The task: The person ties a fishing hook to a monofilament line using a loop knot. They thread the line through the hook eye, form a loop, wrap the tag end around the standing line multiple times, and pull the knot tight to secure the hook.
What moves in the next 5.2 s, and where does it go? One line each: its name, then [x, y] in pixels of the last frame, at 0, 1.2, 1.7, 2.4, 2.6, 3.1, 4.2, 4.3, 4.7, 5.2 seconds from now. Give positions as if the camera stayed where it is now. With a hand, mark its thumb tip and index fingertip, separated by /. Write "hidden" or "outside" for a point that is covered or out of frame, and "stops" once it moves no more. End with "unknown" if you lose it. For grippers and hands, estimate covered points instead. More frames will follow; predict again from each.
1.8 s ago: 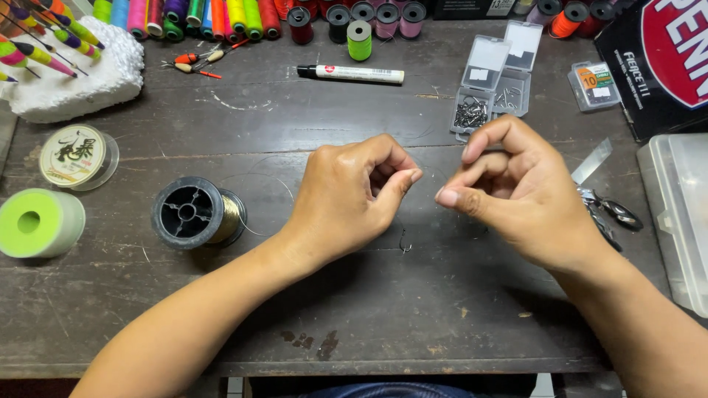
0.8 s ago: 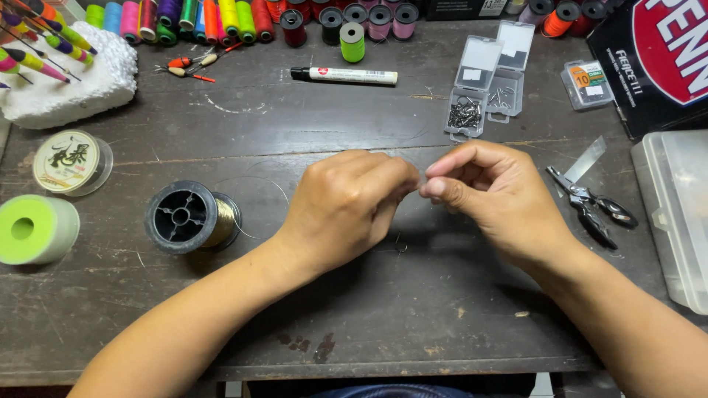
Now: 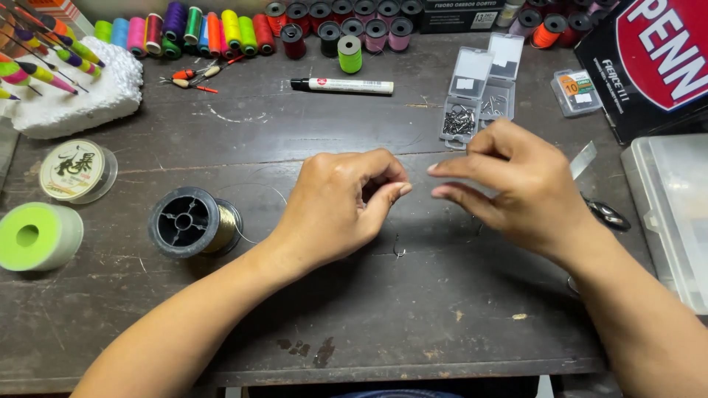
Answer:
clear monofilament fishing line: [414, 186] [419, 197] [419, 196] [417, 186] [417, 186] [412, 183] [410, 180] [410, 180] [399, 186] [406, 164]
left hand: [404, 185]/[398, 192] [408, 190]/[403, 194] [406, 195]/[402, 199] [405, 188]/[399, 193] [404, 188]/[400, 193] [405, 182]/[401, 183] [382, 180]/[399, 179] [383, 181]/[402, 181] [380, 181]/[397, 184] [393, 165]/[398, 167]
right hand: [435, 189]/[437, 167] [428, 206]/[454, 175] [425, 194]/[412, 166] [549, 104]/[551, 109] [550, 106]/[547, 116] [637, 91]/[627, 78] [653, 77]/[630, 112] [649, 84]/[625, 114] [606, 74]/[633, 65] [519, 85]/[524, 93]

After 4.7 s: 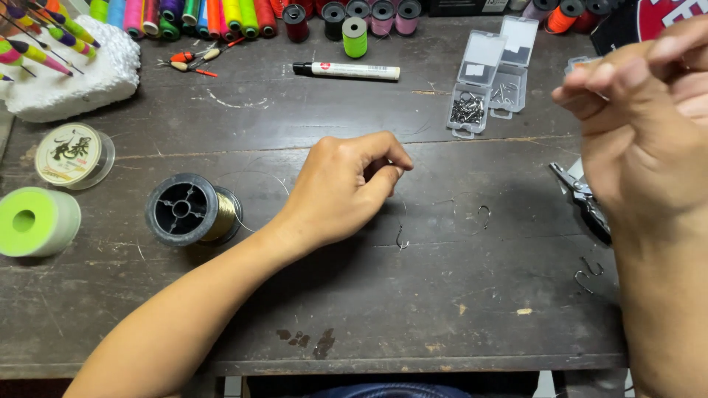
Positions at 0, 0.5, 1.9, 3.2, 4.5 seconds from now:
clear monofilament fishing line: [407, 175] [414, 152] [438, 141] [420, 152] [421, 180]
left hand: [387, 170]/[405, 173] [401, 153]/[406, 155] [392, 139]/[390, 146] [411, 144]/[407, 154] [410, 179]/[402, 189]
right hand: [632, 58]/[662, 49] [535, 71]/[541, 79] [494, 135]/[495, 138] [440, 168]/[444, 137] [417, 195]/[418, 158]

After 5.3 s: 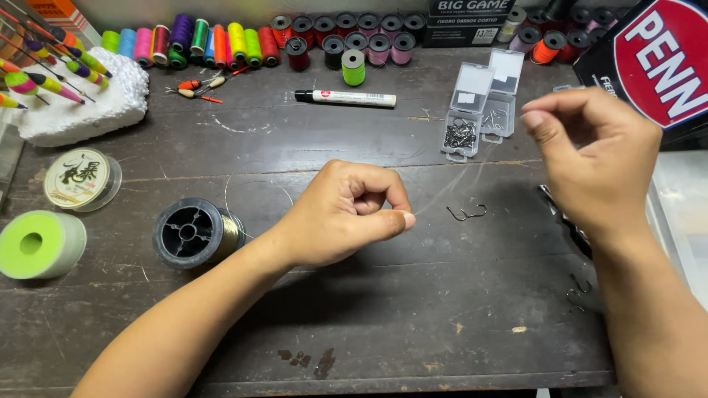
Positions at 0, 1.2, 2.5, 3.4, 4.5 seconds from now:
clear monofilament fishing line: [448, 186] [428, 201] [435, 164] [428, 179] [435, 176]
dark metal fishing hook: [456, 214] [456, 214] [456, 214] hidden [471, 235]
left hand: [413, 220]/[396, 229] [409, 210]/[393, 225] [370, 166]/[375, 177] [421, 180]/[429, 181] [420, 176]/[427, 180]
right hand: [532, 108]/[532, 108] [562, 96]/[556, 102] [496, 156]/[497, 153] [433, 177]/[434, 183] [438, 179]/[433, 176]

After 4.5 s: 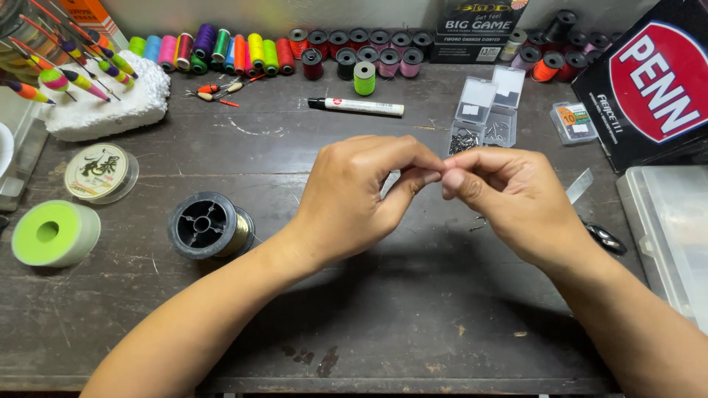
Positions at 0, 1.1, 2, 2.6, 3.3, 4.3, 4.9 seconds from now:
clear monofilament fishing line: [442, 172] [434, 164] [446, 172] [451, 172] [434, 160] [429, 154] [425, 149]
dark metal fishing hook: [477, 227] [469, 219] [469, 228] [466, 226] hidden [449, 181] hidden
dark metal fishing hook: [482, 219] hidden [478, 223] [479, 223] hidden [460, 195] hidden
left hand: [430, 169]/[436, 173] [424, 165]/[423, 167] [432, 172]/[440, 168] [436, 166]/[442, 169] [423, 159]/[421, 162] [405, 148]/[420, 141] [416, 143]/[409, 155]
right hand: [444, 177]/[439, 176] [441, 179]/[440, 156] [457, 172]/[454, 180] [463, 170]/[462, 178] [438, 166]/[438, 146] [445, 167]/[437, 170] [427, 161]/[427, 132]

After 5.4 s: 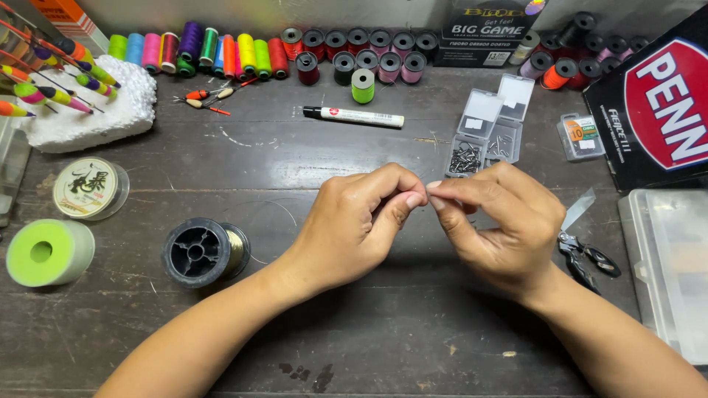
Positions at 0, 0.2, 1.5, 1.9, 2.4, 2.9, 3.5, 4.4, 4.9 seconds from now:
clear monofilament fishing line: [428, 196] [423, 196] [418, 193] [413, 193] [422, 198] [416, 196] [412, 194] [425, 194] [419, 189]
left hand: [417, 194]/[418, 203] [410, 189]/[412, 195] [408, 193]/[402, 201] [403, 191]/[405, 195] [410, 194]/[416, 194] [407, 191]/[407, 200] [404, 185]/[406, 190] [410, 186]/[417, 196] [403, 183]/[410, 190]
right hand: [435, 191]/[435, 189] [434, 201]/[433, 202] [419, 199]/[419, 183] [420, 199]/[418, 200] [428, 187]/[423, 199] [419, 202]/[421, 175] [419, 194]/[412, 196] [433, 193]/[425, 206] [433, 197]/[422, 206]

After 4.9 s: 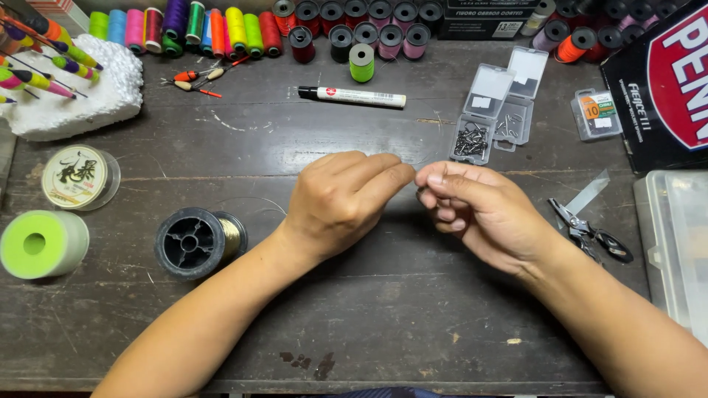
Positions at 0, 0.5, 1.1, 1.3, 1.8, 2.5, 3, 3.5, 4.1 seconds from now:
clear monofilament fishing line: [417, 175] [419, 180] [429, 202] [440, 189] [435, 203] [426, 201] [421, 207] [421, 203] [426, 197]
dark metal fishing hook: hidden hidden [432, 226] [438, 230] [436, 231] [434, 231] [418, 233] stops
left hand: [400, 169]/[407, 176] [400, 180]/[419, 190] [417, 201]/[427, 212] [412, 200]/[419, 213] [399, 194]/[415, 207] [398, 189]/[414, 200] [406, 192]/[416, 202] stops
right hand: [433, 183]/[421, 192] [421, 187]/[390, 191] [439, 182]/[425, 186] [486, 140]/[469, 146] [566, 103]/[562, 108] [435, 207]/[436, 206] [419, 220]/[423, 221] [423, 212]/[425, 213] [425, 207]/[428, 187]

